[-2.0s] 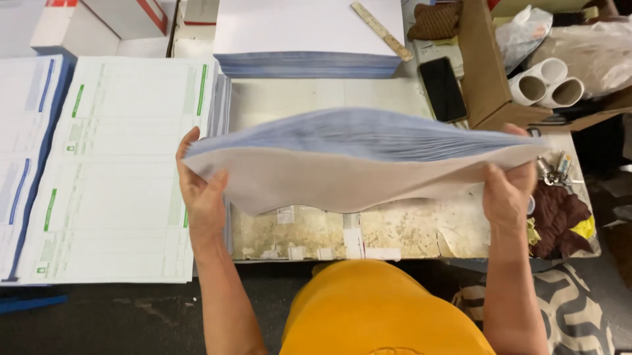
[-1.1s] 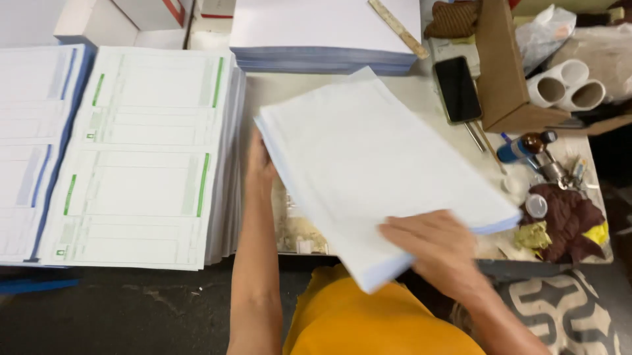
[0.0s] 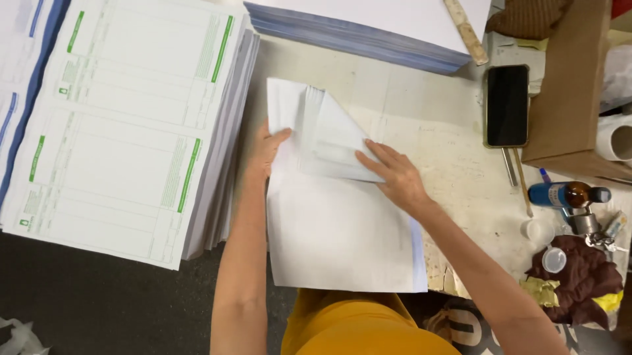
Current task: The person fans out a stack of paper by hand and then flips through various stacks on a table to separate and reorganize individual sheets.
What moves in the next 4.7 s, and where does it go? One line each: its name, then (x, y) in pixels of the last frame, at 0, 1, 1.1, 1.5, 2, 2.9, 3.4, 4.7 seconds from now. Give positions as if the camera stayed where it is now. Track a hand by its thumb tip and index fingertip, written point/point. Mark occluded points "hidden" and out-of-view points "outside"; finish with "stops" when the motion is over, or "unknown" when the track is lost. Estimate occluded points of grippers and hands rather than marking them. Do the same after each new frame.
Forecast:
stack of white paper with bluish edges: (341, 192) (345, 191) (348, 178) (419, 137) (416, 129) (396, 194) (389, 204) (379, 205)
left hand: (290, 132)/(287, 116) (286, 173)/(287, 159) (263, 178)/(266, 166) (246, 177)/(246, 181) (294, 146)/(294, 136) (405, 139)/(422, 130) (399, 151)/(411, 146) (308, 172)/(299, 155)
right hand: (385, 170)/(358, 152) (393, 156)/(395, 137) (432, 160)/(432, 131) (556, 214)/(622, 171) (511, 163)/(517, 138) (418, 246)/(415, 228) (494, 194)/(511, 174) (461, 236)/(449, 201)

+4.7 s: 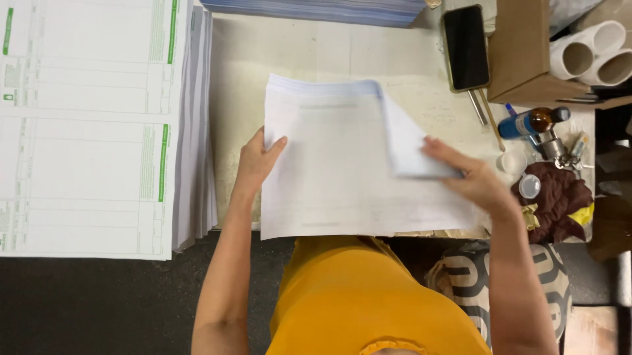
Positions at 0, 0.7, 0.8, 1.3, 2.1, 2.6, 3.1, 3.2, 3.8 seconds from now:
stack of white paper with bluish edges: (360, 163) (366, 170) (363, 171) (395, 137) (385, 162) (392, 153) (376, 147) (371, 133) (337, 175)
left hand: (285, 141)/(275, 127) (295, 162)/(279, 145) (286, 159)/(278, 149) (226, 175)/(222, 162) (227, 170)/(187, 106) (247, 165)/(226, 128) (235, 152)/(235, 137) (235, 128)/(235, 115) (290, 129)/(280, 109)
right hand: (443, 179)/(427, 147) (435, 155)/(453, 132) (446, 148)/(459, 134) (544, 187)/(541, 189) (508, 168)/(530, 136) (502, 168)/(524, 141) (484, 159)/(497, 136) (481, 146)/(489, 125) (427, 215)/(386, 207)

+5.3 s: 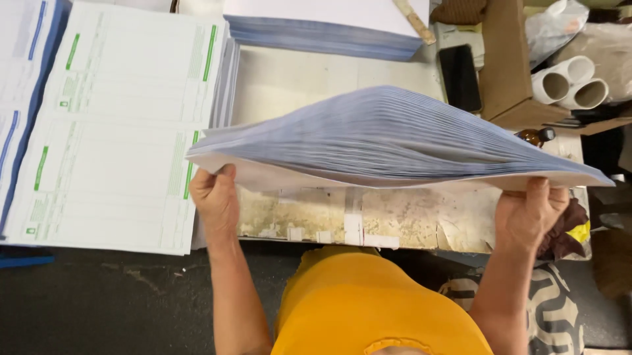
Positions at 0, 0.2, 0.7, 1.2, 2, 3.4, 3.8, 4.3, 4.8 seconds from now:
stack of white paper with bluish edges: (385, 148) (390, 157) (376, 126) (355, 155) (353, 157) (411, 82) (411, 81) (411, 78) (354, 169)
left hand: (231, 162)/(225, 147) (257, 167)/(235, 139) (251, 116)/(242, 102) (309, 131)/(296, 96) (318, 199)/(298, 168) (301, 146)/(303, 163) (313, 132)/(304, 122) (319, 128)/(313, 134) (329, 196)/(337, 193)
right hand: (543, 177)/(543, 172) (510, 177)/(525, 160) (478, 160)/(493, 140) (409, 209)/(411, 205) (404, 190)/(409, 176) (467, 144)/(467, 143) (468, 124)/(492, 111) (442, 140)/(440, 135) (371, 132)/(367, 112)

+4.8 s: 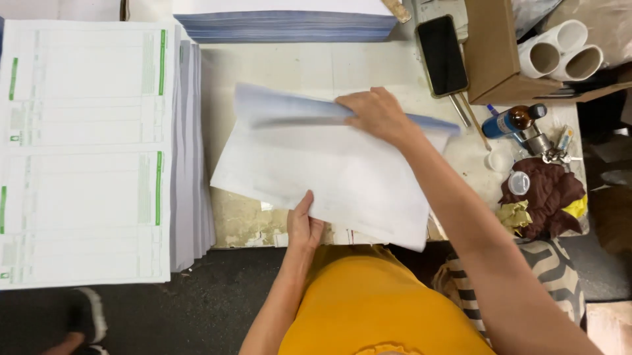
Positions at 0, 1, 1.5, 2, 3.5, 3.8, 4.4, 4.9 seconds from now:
stack of white paper with bluish edges: (331, 163) (336, 154) (341, 145) (350, 155) outside outside outside outside
left hand: (308, 193)/(317, 188) (220, 143)/(235, 161) (239, 144)/(239, 139) (206, 178)/(200, 170) outside outside outside (190, 23)/outside
right hand: (344, 122)/(338, 100) (435, 164)/(442, 142) (437, 141)/(442, 134) (468, 158)/(479, 142) outside outside outside outside

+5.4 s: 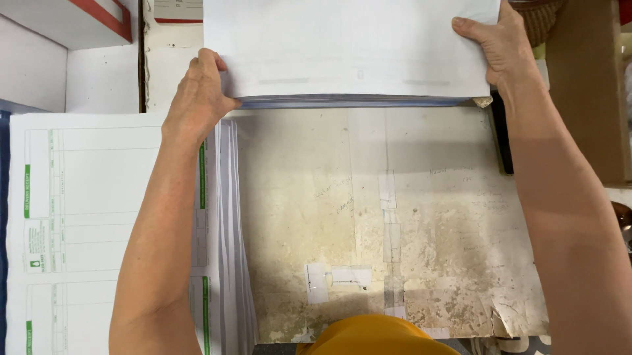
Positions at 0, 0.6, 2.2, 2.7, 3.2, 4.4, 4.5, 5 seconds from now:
stack of white paper with bluish edges: (351, 44) (354, 38) (354, 24) (348, 27) (342, 30) stops
flat wooden stick: (482, 102) (482, 102) (482, 102) (482, 102) (482, 102) outside outside (504, 130)
thin set of white sheets: hidden hidden hidden hidden (335, 21) (366, 41) (359, 9) (359, 201)
left hand: (240, 105)/(220, 69) outside outside unknown
right hand: (456, 23)/(465, 3) (454, 18)/outside unknown

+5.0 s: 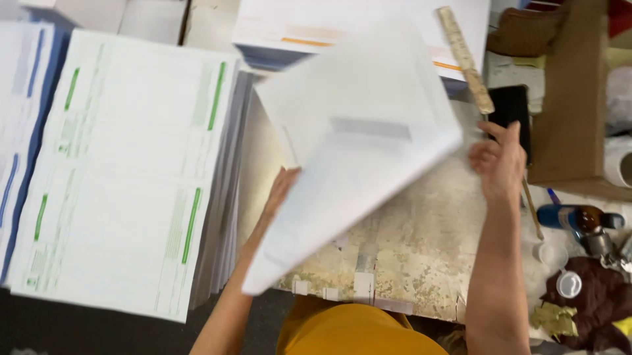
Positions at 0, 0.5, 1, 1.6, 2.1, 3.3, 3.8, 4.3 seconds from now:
flat wooden stick: (465, 61) (395, 120) (395, 120) (432, 69) (303, 47) hidden hidden hidden
thin set of white sheets: (351, 148) (341, 217) (318, 202) stops
left hand: (316, 218)/(316, 200) (263, 239)/(283, 228) (248, 316)/(264, 307) (270, 310)/(285, 303) (191, 343)/(203, 324) outside (76, 351)/(98, 331) outside/(205, 340)
right hand: (516, 126)/(481, 124) (327, 234)/(325, 199) (506, 93)/(497, 89) (496, 84)/(491, 75) (330, 156)/(325, 152) outside (153, 322)/(171, 298) (479, 326)/(494, 319)

